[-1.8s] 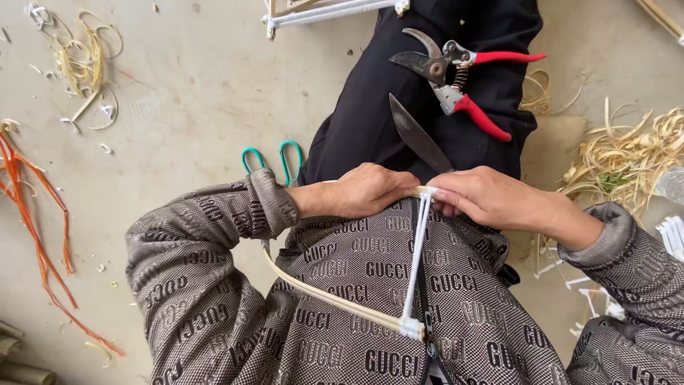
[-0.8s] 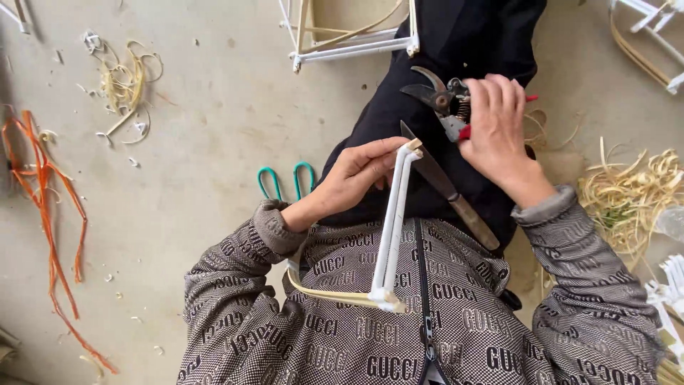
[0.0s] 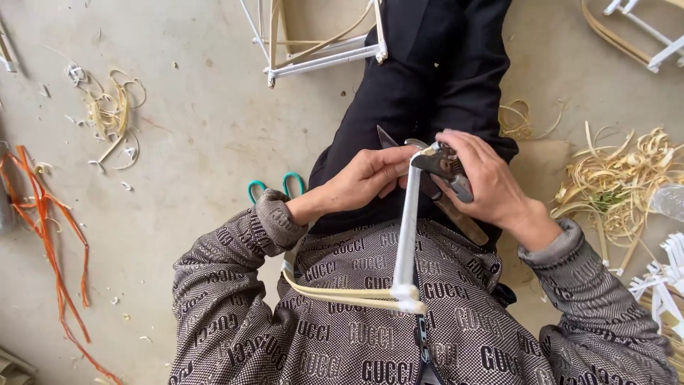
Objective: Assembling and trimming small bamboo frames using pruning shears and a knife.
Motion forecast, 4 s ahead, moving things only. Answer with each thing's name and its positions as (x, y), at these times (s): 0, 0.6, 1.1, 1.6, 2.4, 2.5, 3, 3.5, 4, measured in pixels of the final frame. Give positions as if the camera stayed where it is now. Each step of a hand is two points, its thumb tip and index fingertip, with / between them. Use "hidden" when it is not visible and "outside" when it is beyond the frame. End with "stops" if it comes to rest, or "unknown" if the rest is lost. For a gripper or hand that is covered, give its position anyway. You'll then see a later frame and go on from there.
red-handled pruning shears: (449, 169) (504, 110) (457, 108) outside (472, 81) (455, 90) (439, 93) stops
wooden-handled knife: (438, 196) (438, 196) (438, 196) (438, 196) (438, 196) (438, 196) (427, 202) (443, 212) (479, 198)
U-shaped bamboo frame with white crossbar: (363, 246) (349, 109) (375, 207) (347, 248) (305, 157) (287, 160) (254, 22) (392, 64) (473, 164)
left hand: (407, 169)/(430, 152) (267, 70)/(262, 30) (364, 155)/(382, 100) (392, 151)/(414, 129) (336, 88)/(347, 58) (300, 70)/(315, 44) (161, 56)/(137, 22) (347, 158)/(331, 105) (363, 158)/(396, 141)
right hand: (437, 179)/(443, 132) (469, 127)/(460, 108) (399, 131)/(407, 122) (642, 140)/(658, 138) (452, 114)/(480, 50) (433, 122)/(467, 43) (387, 165)/(389, 141) (402, 148)/(370, 142) (460, 128)/(442, 105)

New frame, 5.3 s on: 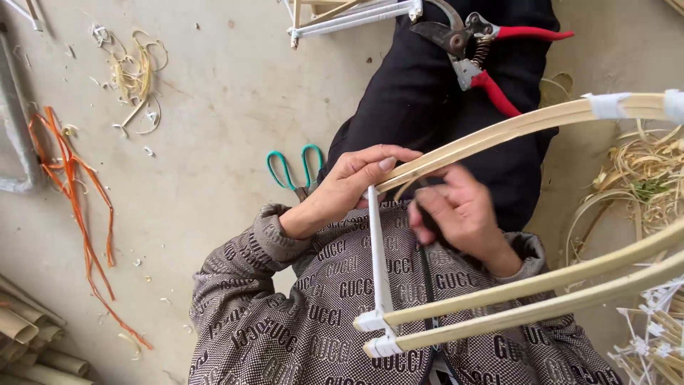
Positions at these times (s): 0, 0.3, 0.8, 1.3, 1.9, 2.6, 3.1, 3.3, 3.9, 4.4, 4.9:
wooden-handled knife: (440, 227) (431, 234) (427, 230) (423, 233) (432, 225) (463, 211) (454, 221) (462, 249) (476, 237) (507, 221) (535, 233)
U-shaped bamboo frame with white crossbar: (513, 219) (532, 225) (528, 264) (527, 245) (490, 256) (448, 207) (428, 60) (351, 114) (413, 121) (477, 103) (467, 105)
left hand: (391, 159)/(419, 158) (400, 155)/(426, 151) (402, 167)/(429, 168) (389, 165)/(414, 164) (348, 193)/(373, 193) (316, 191)/(355, 193) (373, 127)/(374, 103) (314, 79)/(317, 50) (361, 108)/(377, 75) (407, 179)/(399, 112) (359, 87)/(352, 48)
right hand: (425, 197)/(419, 166) (419, 198)/(419, 153) (410, 210)/(412, 170) (417, 201)/(422, 153) (430, 192)/(424, 173) (461, 163)/(457, 141) (440, 166)/(430, 141) (447, 199)/(436, 168) (475, 181)/(461, 148) (510, 144)/(487, 118) (547, 171)/(528, 125)

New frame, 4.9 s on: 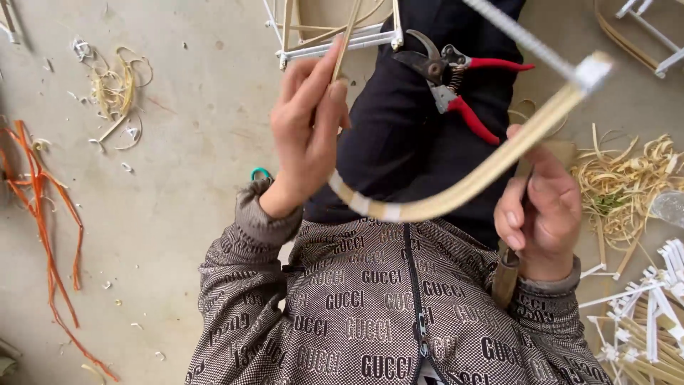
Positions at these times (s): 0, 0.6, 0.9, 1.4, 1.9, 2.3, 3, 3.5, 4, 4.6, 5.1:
wooden-handled knife: (515, 230) (458, 223) (458, 222) (431, 234) (461, 233) (464, 228) (471, 226) (462, 224) (437, 221) (403, 178) (423, 195)
U-shaped bamboo frame with white crossbar: (449, 107) (424, 209) (425, 173) (439, 216) (411, 234) (425, 250) (416, 259) (400, 251) (386, 239) (331, 111) (491, 22)
left hand: (344, 87)/(337, 48) (387, 156)/(408, 150) (383, 160)/(400, 157) (386, 171)/(405, 168) (360, 184)/(378, 182) (369, 188)/(388, 185) (359, 193)/(380, 190) (348, 196)/(369, 192) (346, 189)/(365, 188) (266, 109)/(278, 86) (328, 87)/(324, 47)
right hand: (524, 172)/(506, 128) (445, 164)/(436, 140) (439, 165)/(427, 156) (412, 185)/(417, 144) (442, 171)/(433, 178) (444, 174)/(443, 155) (455, 174)/(453, 155) (443, 171)/(436, 160) (428, 173)/(423, 157) (387, 186)/(383, 129) (517, 109)/(525, 76)

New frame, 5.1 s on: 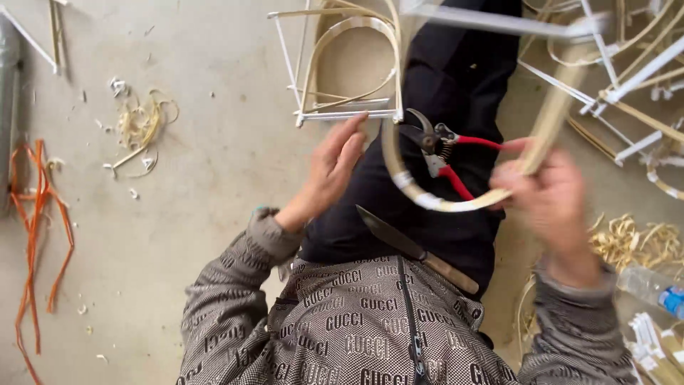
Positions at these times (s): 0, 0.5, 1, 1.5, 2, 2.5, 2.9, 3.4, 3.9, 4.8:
red-handled pruning shears: (444, 150) (444, 150) (458, 149) (514, 173) (567, 202) (485, 202) (463, 217) (462, 205) (532, 173) (518, 198)
U-shaped bamboo frame with white crossbar: (351, 70) (361, 69) (365, 55) (352, 210) (363, 278) (350, 279) (343, 266) (352, 265) (385, 169) (393, 246)
left hand: (356, 139)/(356, 110) (304, 113)/(316, 104) (322, 107)/(329, 79) (372, 124)/(390, 88) (418, 192)/(438, 182) (412, 199)/(428, 191) (418, 208)/(438, 198) (419, 199)/(437, 194) (369, 172)/(373, 107) (457, 218)/(471, 209)
right hand: (508, 172)/(513, 148) (482, 177)/(507, 131) (456, 166)/(471, 132) (490, 174)/(508, 151) (511, 199)/(525, 177) (473, 209)/(476, 169) (461, 231)/(459, 181) (450, 203)/(459, 189) (493, 172)/(486, 158) (488, 190)/(491, 163)

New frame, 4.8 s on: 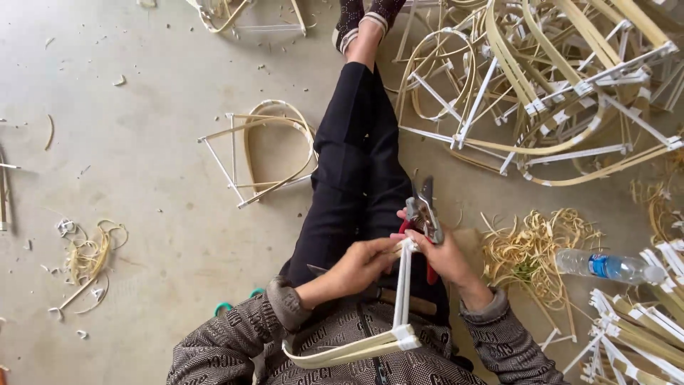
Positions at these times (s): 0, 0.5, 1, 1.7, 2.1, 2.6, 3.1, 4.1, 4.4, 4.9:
red-handled pruning shears: (423, 225) (439, 226) (411, 227) (389, 210) (356, 221) (365, 209) stops
U-shaped bamboo frame with white crossbar: (363, 310) (327, 311) (334, 332) (309, 279) (294, 186) (391, 174) (370, 160) (376, 208) (392, 226) (367, 211)
left hand: (396, 259)/(406, 249) (356, 231)/(368, 211) (364, 242)/(376, 226) (322, 205)/(331, 190) (223, 171)/(221, 147) (352, 252)/(340, 176) (302, 203)/(293, 167) (331, 206)/(355, 197) (298, 208)/(333, 230) (326, 241)/(339, 234)
right hand: (412, 229)/(408, 208) (421, 237)/(426, 210) (420, 237)/(409, 202) (385, 225)/(385, 185) (362, 220)/(352, 193) (390, 188)/(384, 177) (416, 208)/(417, 185) (418, 296)/(413, 258) (462, 228)/(454, 206) (411, 201)/(410, 162)

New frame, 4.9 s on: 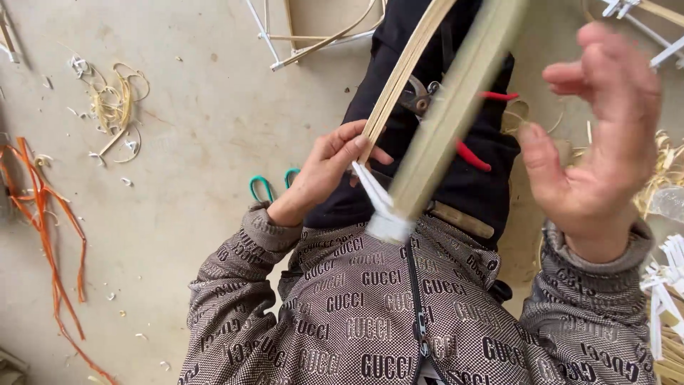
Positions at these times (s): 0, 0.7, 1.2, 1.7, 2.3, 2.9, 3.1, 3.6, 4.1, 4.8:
wooden-handled knife: (430, 207) (441, 199) (420, 203) (530, 148) (426, 215) (424, 215) (428, 218) (425, 220) (417, 222) (433, 222)
U-shaped bamboo frame with white crossbar: (427, 107) (484, 152) (454, 131) outside (456, 148) (517, 228) (513, 231) (521, 229) (527, 227) (499, 233)
left hand: (365, 138)/(382, 130) (361, 140)/(376, 120) (357, 125)/(380, 119) outside (373, 133)/(394, 137) (398, 141)/(422, 149) (385, 148)/(408, 156) (391, 151)/(412, 155) (384, 152)/(402, 160) (363, 167)/(380, 174)
right hand: (528, 124)/(578, 59) (419, 179)/(412, 158) (402, 177)/(390, 135) (523, 42)/outside (403, 181)/(391, 150) (408, 196)/(412, 145) (416, 201)/(417, 154) (406, 204)/(410, 152) (401, 203)/(403, 154) (412, 195)/(407, 165)

